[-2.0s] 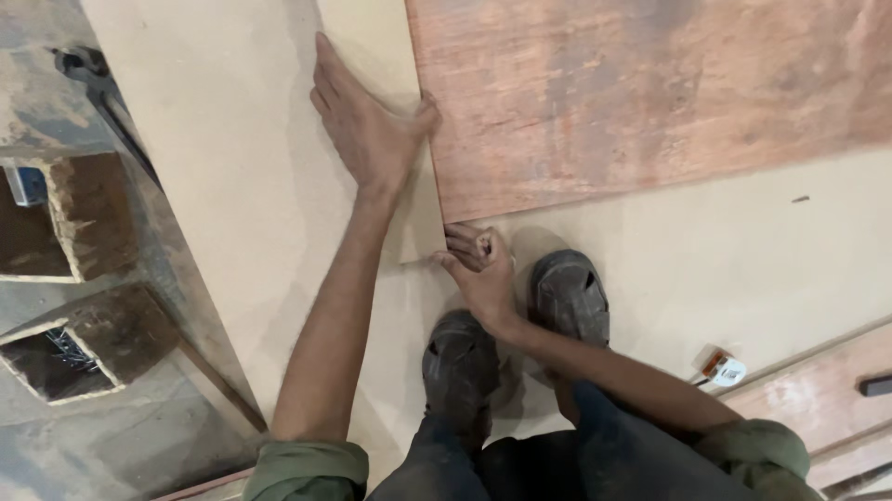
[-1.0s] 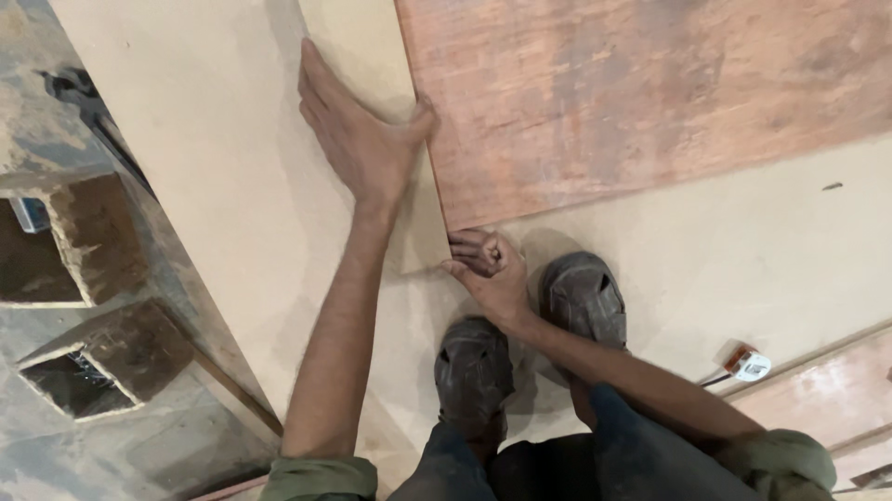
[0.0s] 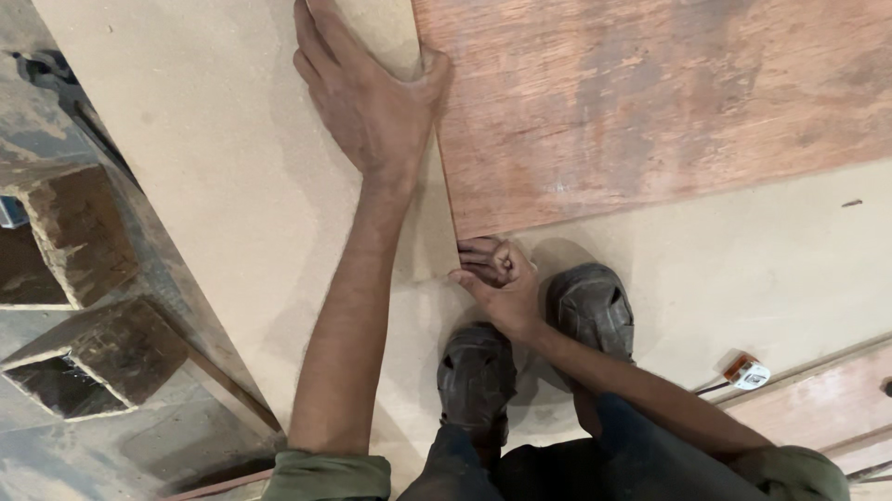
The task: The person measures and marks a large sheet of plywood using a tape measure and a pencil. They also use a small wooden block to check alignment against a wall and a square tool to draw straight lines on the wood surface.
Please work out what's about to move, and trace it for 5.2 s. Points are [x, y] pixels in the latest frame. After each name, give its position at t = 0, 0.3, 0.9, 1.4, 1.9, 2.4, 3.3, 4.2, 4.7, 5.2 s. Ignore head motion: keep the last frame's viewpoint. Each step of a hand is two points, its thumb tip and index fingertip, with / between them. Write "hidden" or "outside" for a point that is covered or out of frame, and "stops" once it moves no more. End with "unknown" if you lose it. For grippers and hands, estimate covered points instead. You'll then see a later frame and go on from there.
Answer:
pale wooden strip: [383, 67] [384, 71] [384, 78] [392, 80] [387, 79] [385, 78] [386, 62] [346, 0] [385, 71] [401, 86]
short dark pencil: [506, 263] [503, 267] [503, 270] [504, 271] [502, 268] [508, 261] hidden hidden hidden [510, 291]
left hand: [434, 47]/outside [427, 55]/outside [426, 56]/outside [432, 60]/[325, 11] [427, 58]/[310, 0] [407, 36]/outside [358, 7]/outside outside [425, 43]/outside [451, 62]/[343, 16]
right hand: [462, 272]/[492, 270] [459, 275]/[489, 271] [454, 280]/[487, 278] [456, 279]/[490, 276] [453, 278]/[488, 275] [470, 265]/[495, 274] [460, 247]/[451, 229] [402, 7]/outside [505, 268]/[492, 274] [468, 297]/[502, 295]

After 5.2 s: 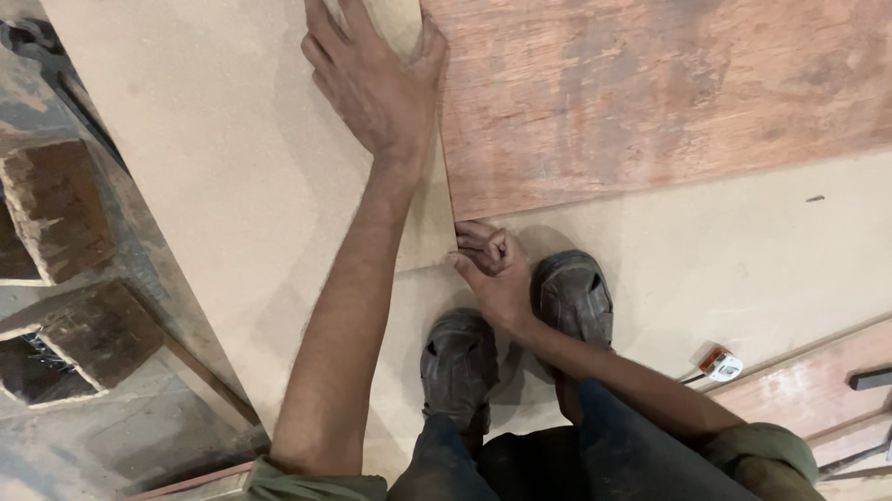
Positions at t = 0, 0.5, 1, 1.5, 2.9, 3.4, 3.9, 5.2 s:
pale wooden strip: [394, 49] [396, 48] [390, 33] [392, 34] [395, 35] [393, 30] [397, 31] outside
short dark pencil: [495, 250] [497, 244] [497, 242] [498, 237] hidden hidden hidden [549, 218]
left hand: [441, 29]/outside [440, 21]/outside [431, 8]/outside outside outside outside outside outside
right hand: [456, 257]/[488, 255] [459, 252]/[488, 250] [455, 248]/[484, 246] [454, 243]/[486, 241] [509, 217]/[513, 228] [473, 158]/[463, 130] [478, 216]/[471, 201] [553, 227]/[553, 202]

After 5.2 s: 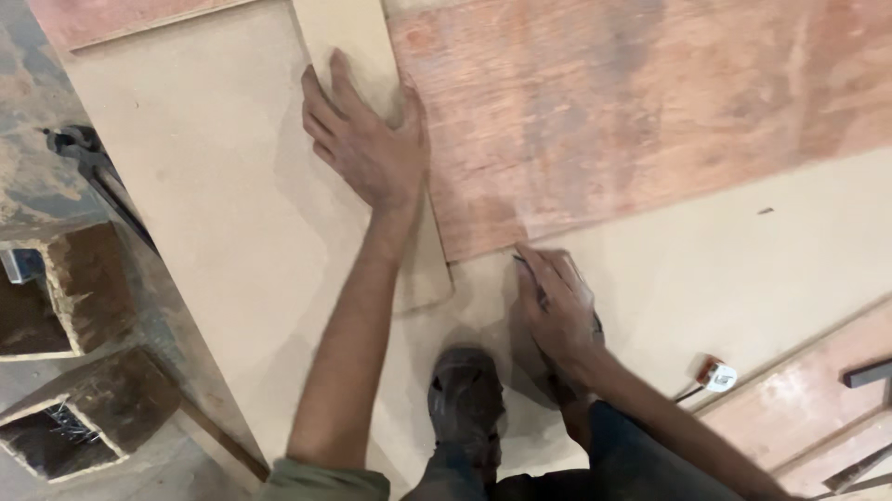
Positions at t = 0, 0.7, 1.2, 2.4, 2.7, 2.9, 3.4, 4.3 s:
pale wooden strip: [365, 92] [797, 180] [653, 136] outside stops
long reddish plywood board: [669, 97] [669, 97] [669, 97] [739, 79] [750, 76] [745, 86] [819, 130] [758, 150]
short dark pencil: [521, 260] hidden hidden hidden [834, 132] [842, 138] outside outside
left hand: [400, 90]/[334, 57] outside/[877, 367] outside [716, 24]/outside [718, 5]/outside outside [851, 180]/[886, 114] [738, 266]/[822, 251]
right hand: [525, 267]/[522, 247] [668, 361]/[732, 345] [703, 252]/[749, 242] [818, 197]/outside [821, 109]/[842, 110] [827, 115]/[854, 111] outside outside

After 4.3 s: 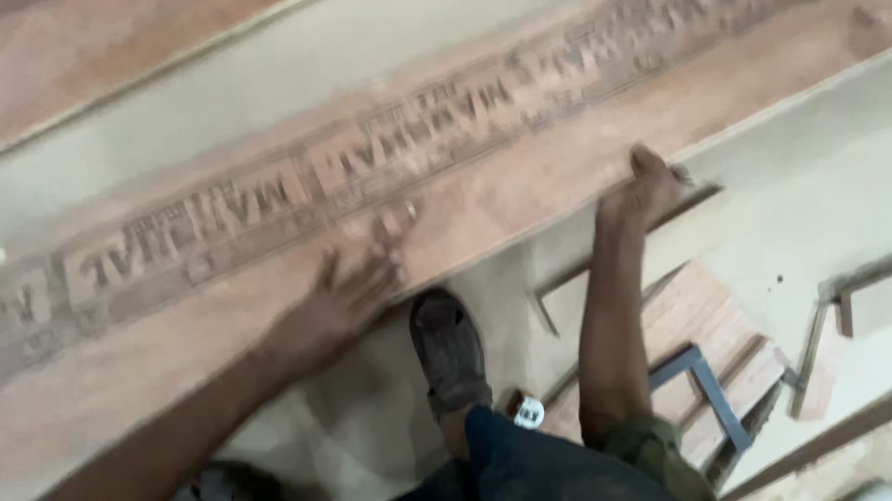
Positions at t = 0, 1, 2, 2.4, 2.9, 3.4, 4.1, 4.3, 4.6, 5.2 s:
long reddish plywood board: [446, 181] [354, 171] stops
orange and white tape measure: [525, 411] [531, 381] [210, 321] [210, 356] [218, 329] [219, 320] [170, 347] [154, 355] stops
short dark pencil: [680, 177] hidden hidden hidden hidden [158, 354] [124, 343] [122, 343] [130, 367] [123, 375]
left hand: [347, 310]/[406, 279] [354, 311]/[376, 260] [174, 337]/[199, 312] [165, 377]/[161, 360] [78, 401]/[51, 398] [227, 359]/[227, 326] [178, 351]/[132, 335] [69, 396]/[44, 397] [62, 397]/[45, 399] [87, 390]/[36, 404]
right hand: [643, 147]/[659, 149] [517, 386]/[534, 364] [221, 333]/[231, 303] [210, 357]/[220, 331] [269, 296]/[293, 286] [138, 354]/[177, 343] [119, 347]/[117, 335] [109, 341]/[103, 329] [123, 366]/[116, 361] [119, 376]/[107, 374]

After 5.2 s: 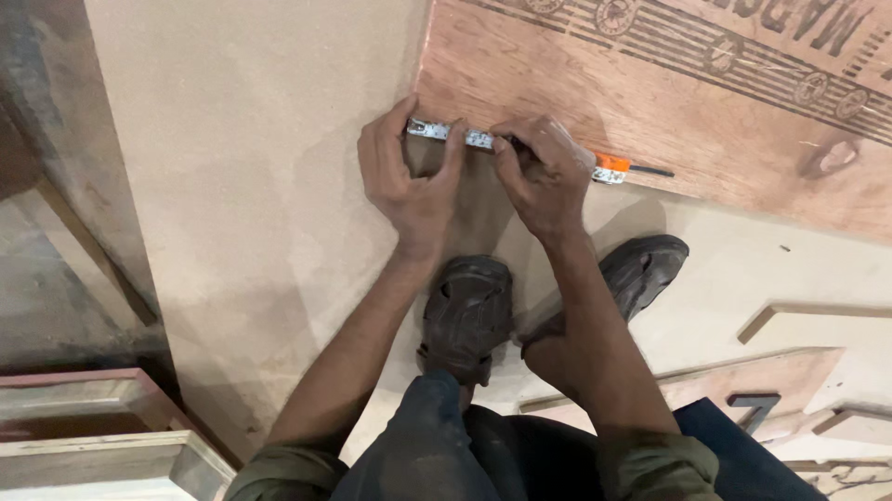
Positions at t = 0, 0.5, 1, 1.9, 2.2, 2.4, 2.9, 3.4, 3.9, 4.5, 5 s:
orange and white tape measure: [609, 168] [601, 168] [600, 167] [608, 165] [607, 165] [608, 164] outside outside outside outside outside
short dark pencil: [516, 143] [511, 142] [511, 139] [521, 145] [521, 142] [526, 136] outside outside outside outside outside
left hand: [462, 125]/[414, 100] [464, 121]/[415, 99] [465, 122]/[414, 100] [463, 124]/[410, 102] [465, 123]/[412, 103] [463, 126]/[410, 102] outside outside outside outside outside
right hand: [499, 137]/[500, 127] [499, 137]/[498, 128] [499, 132]/[499, 125] [508, 140]/[509, 131] [510, 137]/[511, 128] [514, 132]/[517, 122] outside outside outside outside outside

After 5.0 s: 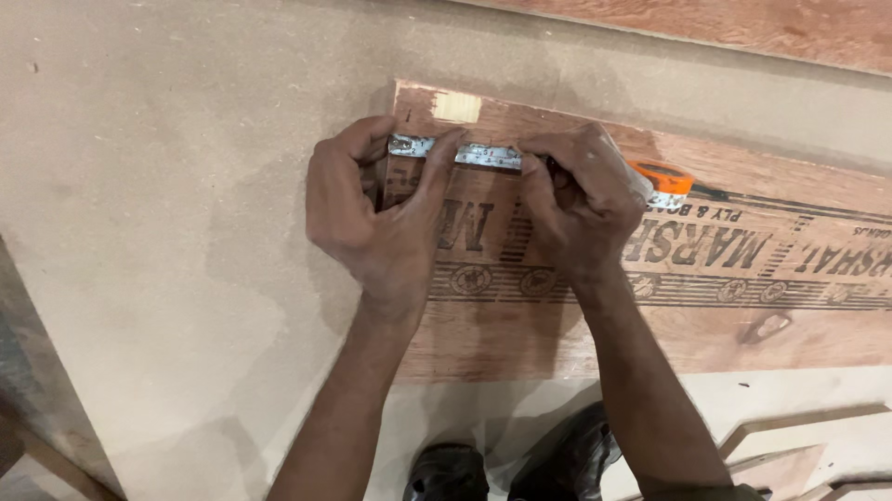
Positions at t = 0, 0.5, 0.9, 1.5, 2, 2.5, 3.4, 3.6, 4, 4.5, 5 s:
pale wooden strip: [811, 430] [811, 430] [811, 430] [811, 430] [791, 373] [445, 238] [389, 218] [393, 212] [391, 209] [401, 188] [396, 186]
orange and white tape measure: [668, 189] [666, 189] [563, 203] [706, 428] [708, 453] [709, 478] stops
short dark pencil: [546, 163] [550, 161] hidden hidden hidden hidden [446, 418] [450, 411] stops
left hand: [457, 136]/[389, 123] [458, 131]/[390, 119] [399, 139]/[371, 130] [418, 229]/[409, 200] [557, 338]/[555, 298] [439, 298]/[391, 220] [395, 260]/[335, 192] [398, 259]/[337, 194] [397, 253]/[328, 189] [461, 181]/[400, 107] [461, 175]/[385, 98]
right hand: [532, 150]/[530, 141] [537, 144]/[534, 134] [569, 167]/[565, 188] [771, 433]/[775, 447] [841, 435]/[807, 439] [401, 449]/[493, 390] [396, 405]/[433, 416] [400, 403]/[432, 408] [399, 400]/[425, 394] [400, 400]/[434, 405] [398, 400]/[428, 400]

